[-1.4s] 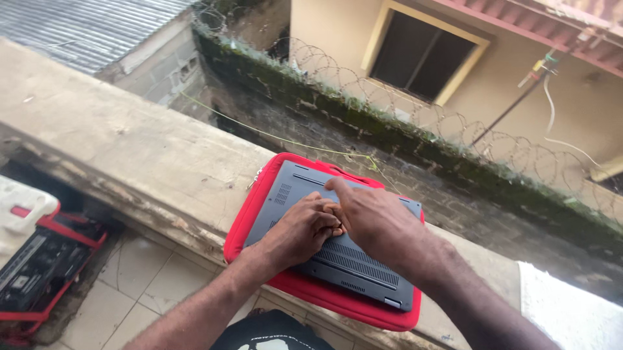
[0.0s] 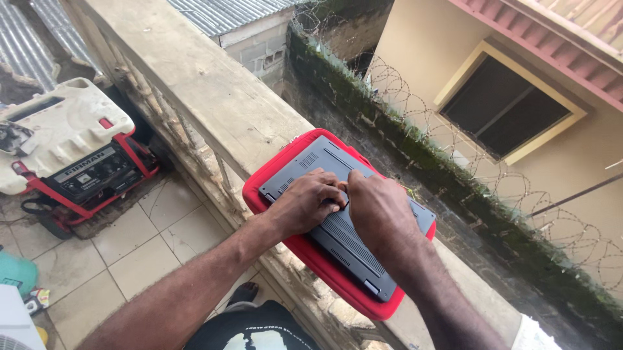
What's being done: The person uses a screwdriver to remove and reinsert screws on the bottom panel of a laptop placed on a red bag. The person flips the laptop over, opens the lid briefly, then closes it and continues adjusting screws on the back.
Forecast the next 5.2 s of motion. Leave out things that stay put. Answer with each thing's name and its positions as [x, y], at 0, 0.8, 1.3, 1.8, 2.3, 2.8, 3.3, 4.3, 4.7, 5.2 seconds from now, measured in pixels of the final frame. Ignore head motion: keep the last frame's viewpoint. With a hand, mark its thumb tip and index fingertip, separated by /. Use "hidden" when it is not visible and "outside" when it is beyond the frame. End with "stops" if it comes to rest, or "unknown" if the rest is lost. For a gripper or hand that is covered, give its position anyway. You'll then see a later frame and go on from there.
left hand: [339, 209]/[342, 205] [343, 210]/[334, 203] [333, 213]/[327, 210] [323, 201]/[335, 189] [320, 204]/[334, 200] [322, 206]/[332, 200] [331, 203]/[337, 197] [328, 201]/[330, 202] [329, 204]/[333, 198] [337, 202]/[337, 199]
right hand: [358, 193]/[360, 192] [358, 195]/[347, 194] [340, 193]/[336, 188] [335, 191]/[332, 168] [327, 214]/[329, 202] [346, 195]/[350, 196] [340, 187]/[348, 185] [337, 190]/[331, 190] [321, 177]/[325, 180] [330, 184]/[335, 179]

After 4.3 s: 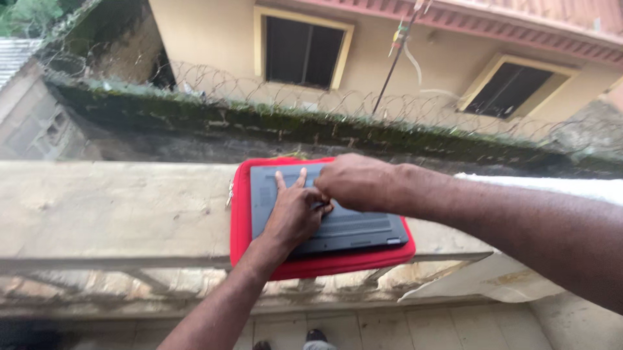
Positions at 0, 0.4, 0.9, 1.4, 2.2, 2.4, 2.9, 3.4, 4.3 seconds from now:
small thin screwdriver: hidden hidden hidden hidden hidden hidden hidden [473, 199] [449, 197]
left hand: [329, 207]/[329, 206] [330, 208]/[326, 201] [333, 201]/[328, 199] [333, 204]/[329, 188] [327, 204]/[327, 192] [323, 204]/[328, 198] [328, 209]/[328, 202] [327, 213]/[331, 194] [329, 224]/[328, 210]
right hand: [339, 192]/[332, 196] [321, 192]/[324, 192] [333, 192]/[332, 184] [336, 194]/[327, 192] [328, 195]/[323, 193] [328, 197]/[328, 195] [341, 192]/[332, 197] [484, 214]/[474, 202] [442, 196]/[445, 196]

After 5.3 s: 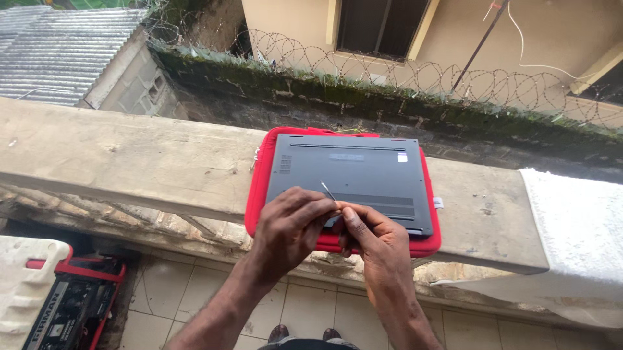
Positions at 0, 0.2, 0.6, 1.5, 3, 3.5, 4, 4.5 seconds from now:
small thin screwdriver: [338, 205] [330, 205] [324, 210] [343, 222] [432, 150] [423, 157] [502, 198] [437, 213]
left hand: [329, 210]/[333, 204] [321, 208]/[322, 200] [313, 211]/[311, 208] [292, 202]/[294, 202] [333, 220]/[332, 223] [334, 222]/[331, 224] [334, 217]/[329, 220] [327, 206]/[327, 210]
right hand: [350, 213]/[334, 207] [337, 218]/[327, 204] [323, 226]/[321, 207] [335, 237]/[337, 210] [435, 157]/[435, 145] [427, 169]/[426, 151] [496, 203]/[503, 191] [436, 217]/[430, 200]

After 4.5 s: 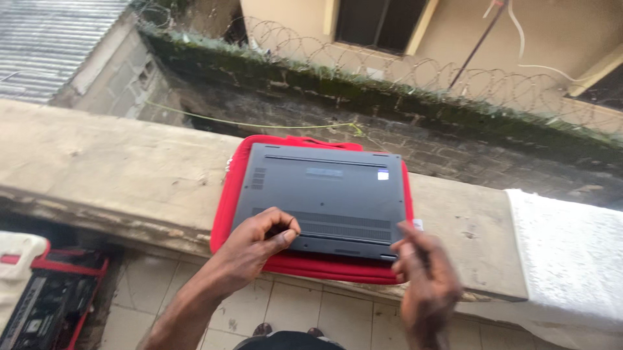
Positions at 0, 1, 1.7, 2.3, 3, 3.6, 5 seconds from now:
small thin screwdriver: [413, 245] [338, 267] [341, 272] [233, 235] [342, 252] [339, 261] [341, 270]
left hand: [294, 233]/[295, 237] [302, 248]/[300, 247] [291, 258]/[300, 244] [310, 256]/[298, 235] [299, 247]/[300, 246] [304, 247]/[304, 239] [294, 250]/[307, 213]
right hand: [412, 249]/[407, 230] [342, 281]/[340, 263] [346, 289]/[345, 272] [247, 242]/[238, 230] [347, 260]/[346, 246] [343, 267]/[342, 256] [345, 278]/[343, 265]

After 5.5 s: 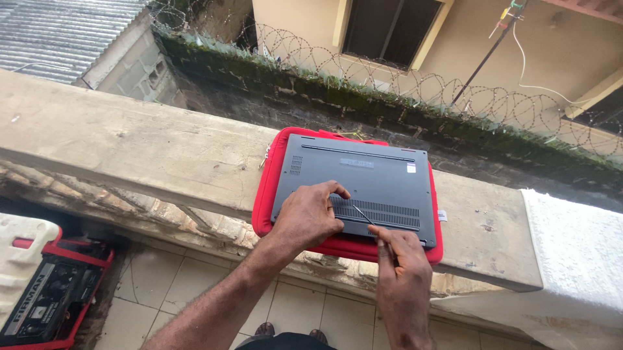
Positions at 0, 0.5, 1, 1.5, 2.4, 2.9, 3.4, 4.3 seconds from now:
small thin screwdriver: [372, 224] [367, 222] [373, 222] [379, 220] [371, 221] [374, 230] [357, 222] [330, 229]
left hand: [333, 225]/[344, 198] [338, 227]/[344, 202] [338, 228]/[343, 214] [335, 223]/[336, 219] [334, 220]/[338, 221] [333, 229]/[337, 223] [333, 247]/[329, 230] [325, 246]/[324, 232]
right hand: [382, 240]/[372, 228] [375, 238]/[368, 226] [381, 238]/[372, 227] [386, 239]/[378, 224] [375, 238]/[368, 225] [384, 241]/[383, 227] [380, 225]/[366, 219] [341, 222]/[339, 219]

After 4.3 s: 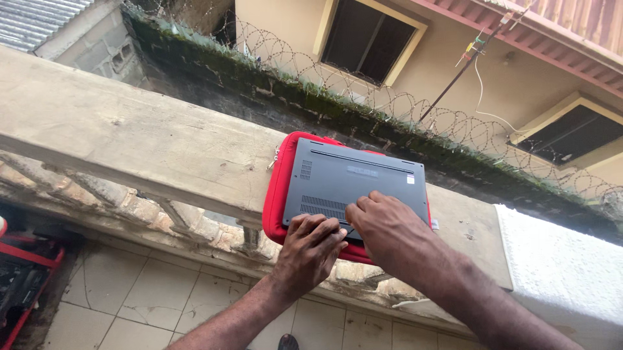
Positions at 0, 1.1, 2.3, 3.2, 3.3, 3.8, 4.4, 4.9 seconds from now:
left hand: [345, 246]/[345, 233] [354, 238]/[353, 232] [352, 234]/[353, 232] [356, 234]/[357, 229] [355, 238]/[353, 237] [356, 237]/[354, 235] [362, 235]/[358, 234] [359, 234]/[354, 229]
right hand: [365, 224]/[360, 221] [366, 227]/[351, 210] [367, 237]/[356, 220] [361, 238]/[358, 225] [367, 240]/[361, 227] [365, 230]/[366, 229] [367, 229]/[367, 217] [359, 221]/[362, 214]

